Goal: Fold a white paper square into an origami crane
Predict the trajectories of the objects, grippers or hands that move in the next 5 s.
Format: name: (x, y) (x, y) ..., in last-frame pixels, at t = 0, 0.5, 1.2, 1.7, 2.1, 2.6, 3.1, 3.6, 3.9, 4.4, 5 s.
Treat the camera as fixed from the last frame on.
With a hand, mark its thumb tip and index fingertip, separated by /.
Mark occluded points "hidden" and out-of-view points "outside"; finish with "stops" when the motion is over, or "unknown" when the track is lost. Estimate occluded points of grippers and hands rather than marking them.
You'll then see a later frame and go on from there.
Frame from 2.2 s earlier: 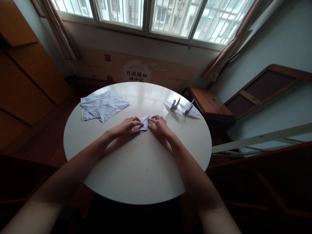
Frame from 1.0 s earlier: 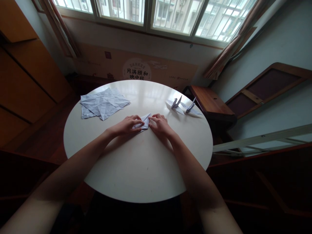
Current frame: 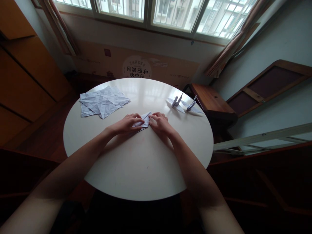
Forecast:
left hand: (143, 128)/(145, 124) (143, 128)/(145, 124) (142, 128)/(145, 124) (142, 128)/(145, 124) (140, 128)/(145, 123) (141, 128)/(145, 123) (141, 125)/(147, 115) (140, 122)/(143, 117) (138, 120)/(138, 114) (137, 125)/(145, 126) (140, 127)/(143, 121)
right hand: (149, 122)/(148, 116) (149, 122)/(148, 116) (149, 122)/(148, 117) (149, 122)/(148, 116) (149, 123)/(148, 116) (145, 125)/(146, 116) (147, 123)/(146, 113) (150, 120)/(148, 120) (149, 121)/(147, 122) (146, 121)/(143, 122) (151, 122)/(145, 119)

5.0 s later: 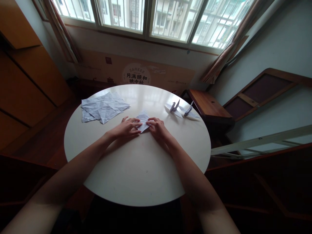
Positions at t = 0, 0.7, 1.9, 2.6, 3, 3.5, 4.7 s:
left hand: (139, 132)/(142, 126) (141, 129)/(142, 126) (133, 124)/(139, 122) (132, 128)/(141, 125) stops
right hand: (150, 127)/(144, 124) (150, 125)/(146, 125) (143, 131)/(143, 124) (149, 130)/(143, 125) stops

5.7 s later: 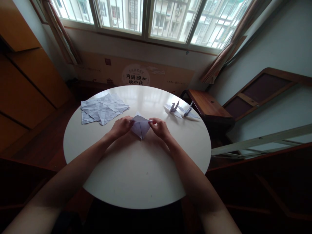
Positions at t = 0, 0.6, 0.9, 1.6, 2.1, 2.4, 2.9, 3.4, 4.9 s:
partly folded white origami paper: (140, 126) (139, 127) (138, 131) (141, 131) (147, 124) (144, 122) stops
left hand: (137, 120)/(132, 126) (138, 121)/(130, 126) (140, 122)/(130, 128) (141, 127)/(138, 129) (147, 131)/(149, 125) (148, 132)/(148, 130) (138, 125)/(139, 130) (137, 128)/(136, 132) (132, 122)/(136, 120)
right hand: (149, 122)/(148, 120) (144, 126)/(147, 128) (143, 129)/(149, 133) (148, 123)/(154, 128) (154, 120)/(157, 126) (151, 121)/(153, 128) (152, 123)/(150, 117) (146, 129)/(143, 128) (151, 125)/(150, 127)

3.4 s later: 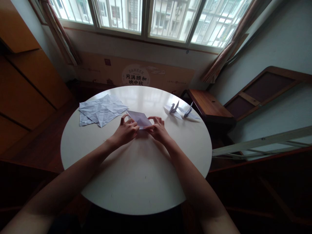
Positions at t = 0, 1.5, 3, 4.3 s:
partly folded white origami paper: (140, 120) (141, 122) (150, 131) (145, 128)
left hand: (136, 130)/(135, 133) (130, 124)/(135, 122) (144, 141)/(147, 140) (138, 132)/(142, 129)
right hand: (145, 130)/(142, 129) (151, 127)/(149, 128) (155, 121)/(154, 118) (158, 123)/(154, 123)

